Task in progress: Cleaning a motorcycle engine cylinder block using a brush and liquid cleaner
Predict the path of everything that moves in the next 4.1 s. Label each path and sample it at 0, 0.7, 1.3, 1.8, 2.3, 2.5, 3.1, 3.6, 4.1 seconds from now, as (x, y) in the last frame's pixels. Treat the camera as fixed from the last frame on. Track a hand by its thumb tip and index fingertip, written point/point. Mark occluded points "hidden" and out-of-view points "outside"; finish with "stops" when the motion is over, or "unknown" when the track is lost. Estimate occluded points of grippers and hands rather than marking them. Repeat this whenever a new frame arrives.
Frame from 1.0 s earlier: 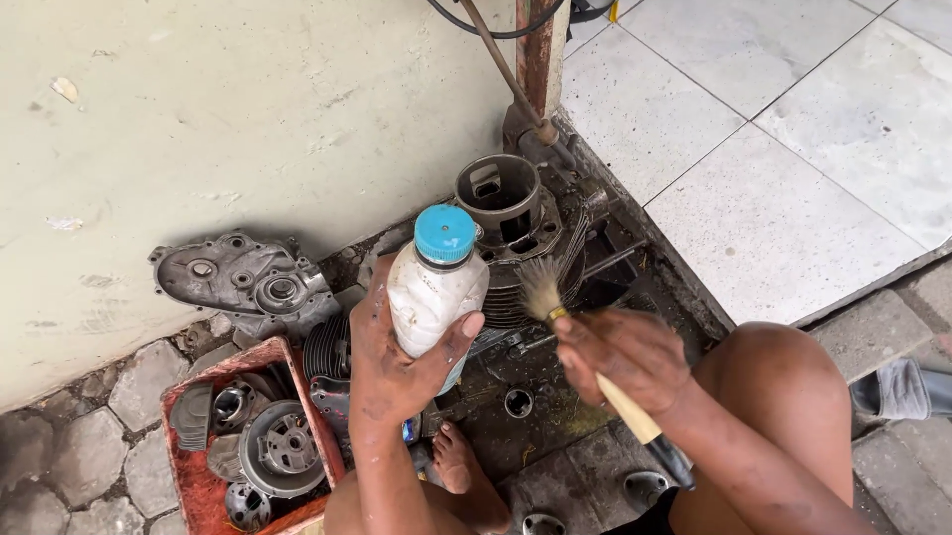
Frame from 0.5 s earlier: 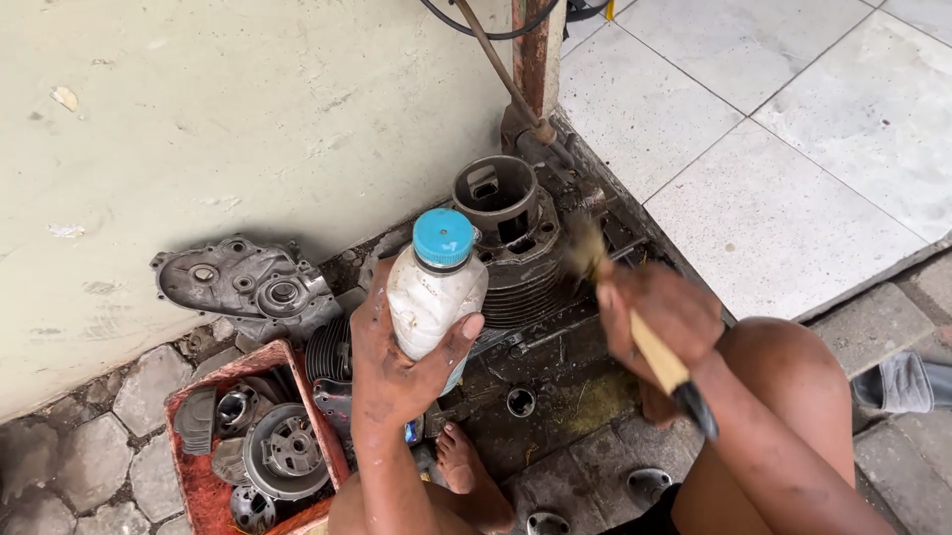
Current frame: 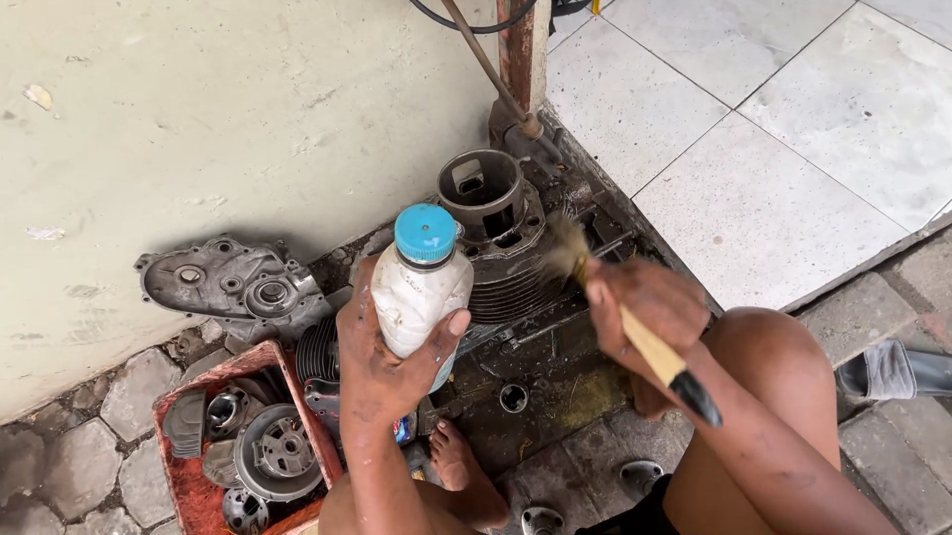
wooden paintbrush with black-tipped handle: (634, 327) (608, 372) (645, 303) (648, 303) (632, 332) (651, 305) (610, 381) (607, 372) (623, 348)
right hand: (601, 294)/(589, 297) (571, 327)/(562, 321) (612, 271)/(603, 283) (621, 267)/(616, 285) (604, 294)/(603, 314) (616, 260)/(612, 282) (587, 311)/(584, 324) (573, 324)/(571, 335) (590, 308)/(580, 315)

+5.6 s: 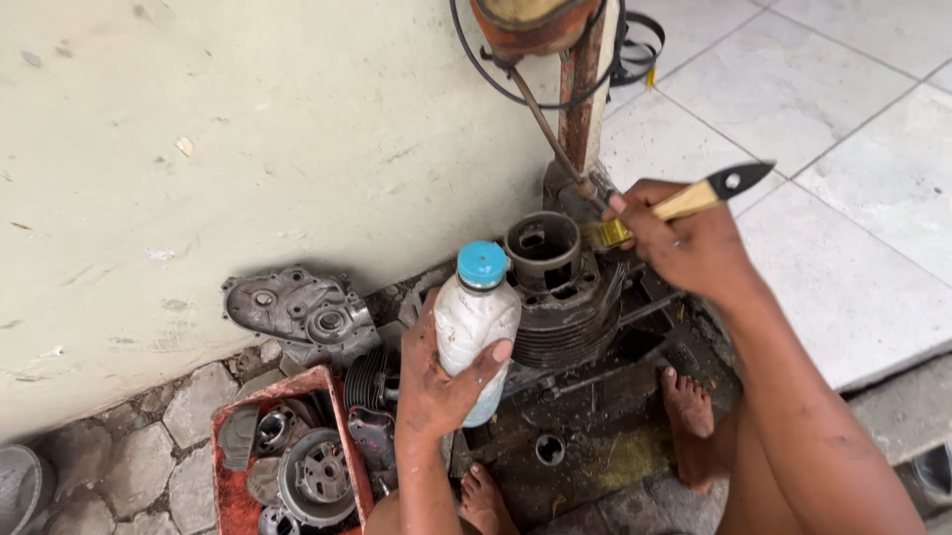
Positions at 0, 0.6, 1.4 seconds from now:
wooden paintbrush with black-tipped handle: (672, 207) (741, 235) (727, 223)
right hand: (618, 208)/(610, 228) (673, 230)/(682, 258) (669, 202)/(661, 223)

